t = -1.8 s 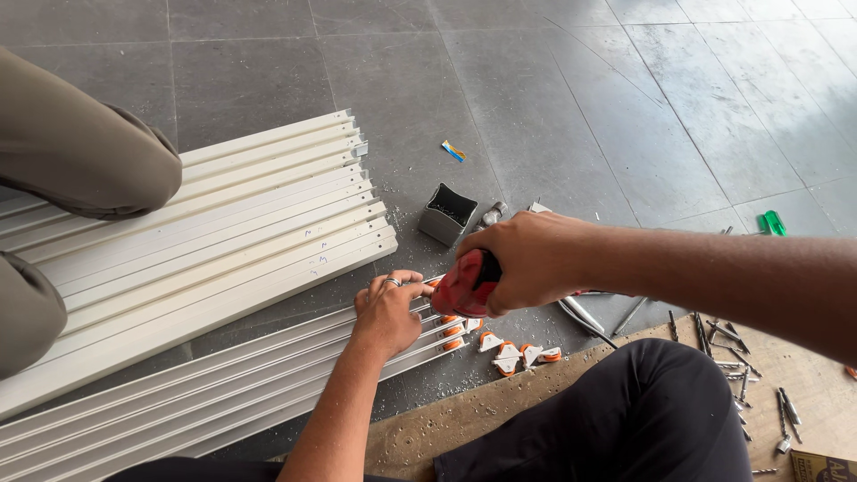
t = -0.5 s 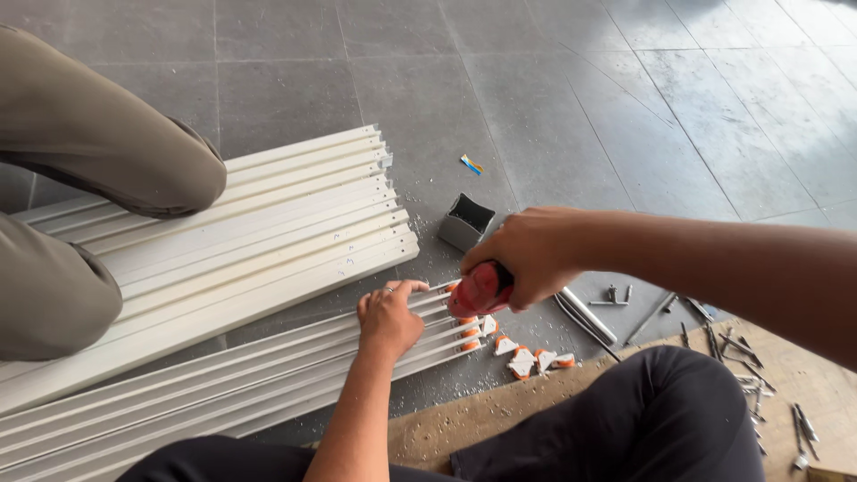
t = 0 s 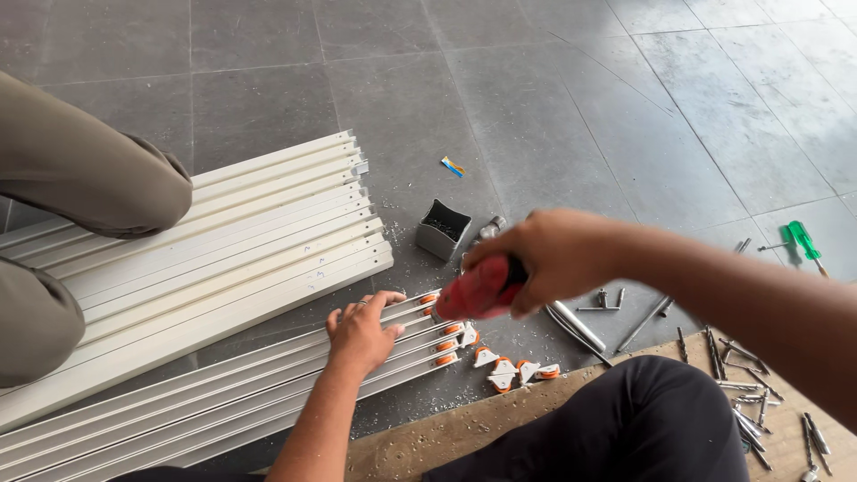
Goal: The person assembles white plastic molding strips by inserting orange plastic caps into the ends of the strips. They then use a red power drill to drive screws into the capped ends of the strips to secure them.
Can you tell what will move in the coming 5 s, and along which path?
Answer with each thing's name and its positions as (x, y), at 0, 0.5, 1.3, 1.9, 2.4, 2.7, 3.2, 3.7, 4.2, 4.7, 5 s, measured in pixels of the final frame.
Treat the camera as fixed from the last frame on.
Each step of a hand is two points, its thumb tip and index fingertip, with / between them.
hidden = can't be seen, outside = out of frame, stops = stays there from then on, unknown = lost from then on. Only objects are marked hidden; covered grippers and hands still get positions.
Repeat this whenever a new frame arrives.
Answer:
red power drill: (487, 287) (582, 263) (592, 248) (555, 290) (534, 298) (533, 301) (531, 280) (489, 278) (467, 281) (452, 281) (444, 288)
small metal screw: hidden hidden hidden (422, 256) (405, 274) (410, 283) (411, 289) (423, 311) hidden hidden hidden
left hand: (403, 331)/(400, 300) (409, 326)/(407, 291) (481, 280)/(471, 279) (406, 261)/(412, 260) (394, 273)/(402, 275) (401, 277)/(406, 284) (401, 294)/(410, 286) (421, 333)/(428, 306) (422, 335)/(424, 306) (420, 335)/(422, 303) (419, 334)/(420, 298)
right hand: (513, 326)/(460, 269) (598, 280)/(579, 242) (605, 253)/(586, 242) (574, 309)/(549, 268) (556, 319)/(531, 275) (554, 326)/(532, 277) (544, 310)/(517, 249) (501, 308)/(473, 255) (485, 313)/(460, 261) (473, 315)/(456, 269) (463, 316)/(452, 281)

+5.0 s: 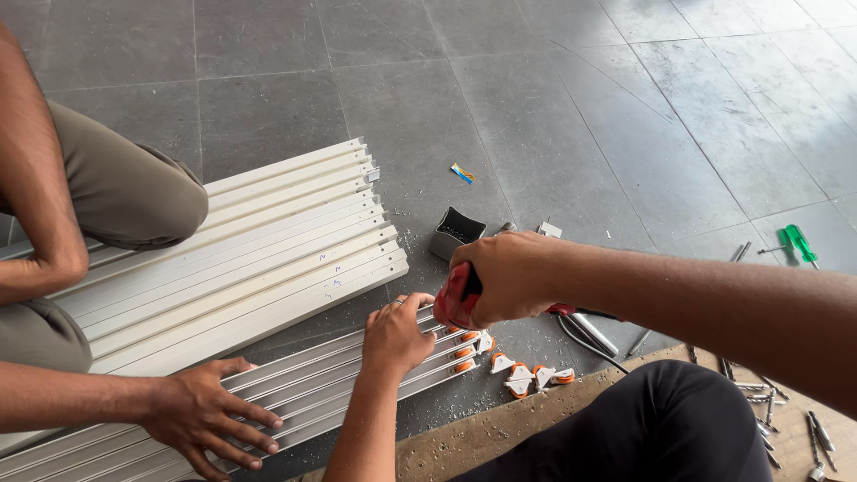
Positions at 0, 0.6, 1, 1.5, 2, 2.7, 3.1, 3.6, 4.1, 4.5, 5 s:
red power drill: (463, 295) (467, 298) (469, 301) (465, 302) (462, 306) (468, 303) (465, 304) (569, 232) (619, 266) (616, 253) (606, 256)
left hand: (430, 339)/(429, 302) (427, 338)/(429, 302) (426, 337)/(430, 301) (427, 336)/(430, 299) (428, 335)/(430, 299) (427, 336)/(429, 299) (429, 333)/(429, 299) (426, 333)/(424, 299) (486, 291)/(483, 284) (480, 280)/(478, 280) (489, 289)/(482, 283)
right hand: (486, 324)/(469, 286) (498, 328)/(467, 287) (500, 329)/(466, 289) (501, 330)/(466, 292) (505, 318)/(463, 296) (509, 318)/(459, 290) (508, 317)/(452, 301) (582, 259)/(549, 204) (638, 267)/(616, 263) (631, 251)/(605, 248) (619, 255)/(599, 255)

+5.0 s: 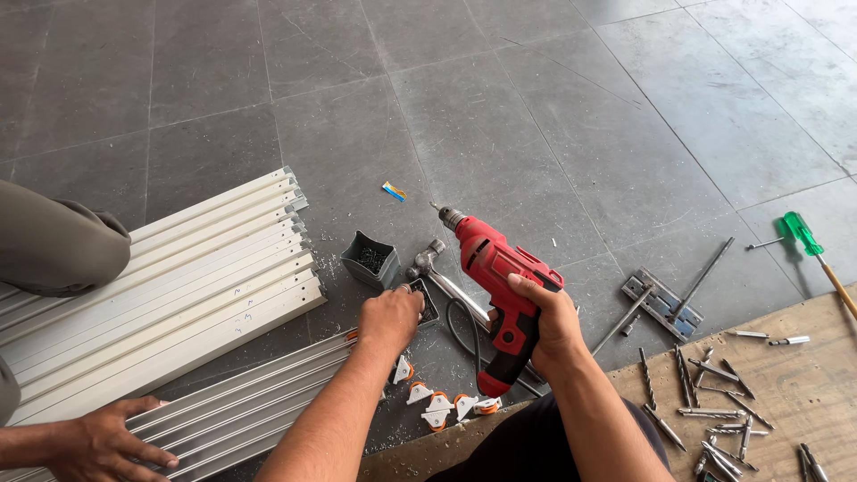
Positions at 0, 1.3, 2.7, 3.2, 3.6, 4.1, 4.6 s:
red power drill: (509, 278) (466, 313) (347, 301) (318, 300) (319, 300) (317, 313) (321, 317)
small metal screw: hidden (348, 266) (348, 331) (346, 331) hidden hidden hidden
left hand: (418, 313)/(412, 307) (337, 272)/(339, 262) (339, 343)/(356, 322) (336, 347)/(355, 324) (336, 347)/(354, 324) (338, 350)/(357, 320) (340, 349)/(360, 316)
right hand: (514, 279)/(509, 276) (470, 324)/(463, 287) (347, 332)/(346, 280) (317, 332)/(323, 289) (322, 334)/(328, 289) (324, 347)/(336, 309) (332, 349)/(329, 305)

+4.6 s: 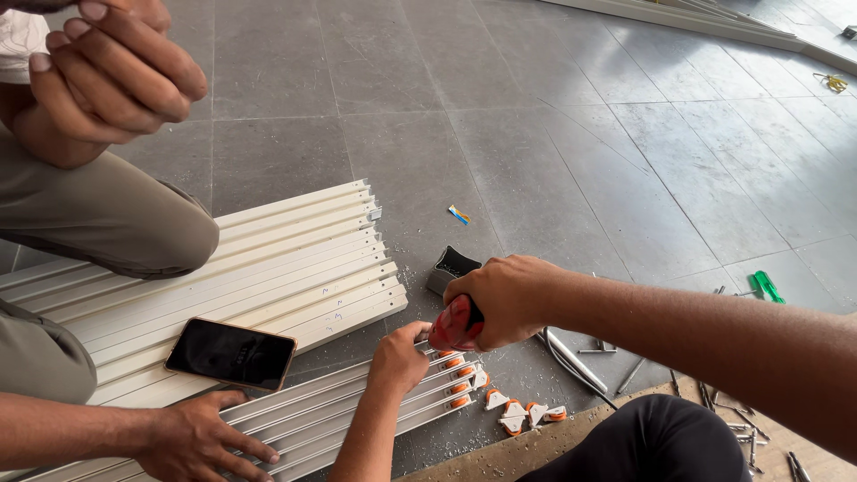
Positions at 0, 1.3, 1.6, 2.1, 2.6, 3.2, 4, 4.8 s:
left hand: (417, 356)/(432, 326) (414, 361)/(431, 329) (413, 358)/(430, 328) (413, 356)/(429, 327) (419, 349)/(430, 325) (425, 349)/(429, 325) (322, 329)/(290, 360) (340, 313)/(321, 324)
right hand: (481, 351)/(459, 311) (488, 340)/(451, 314) (489, 337)/(456, 317) (496, 339)/(459, 314) (467, 332)/(468, 321) (480, 335)/(469, 320) (494, 344)/(452, 319) (496, 343)/(460, 322)

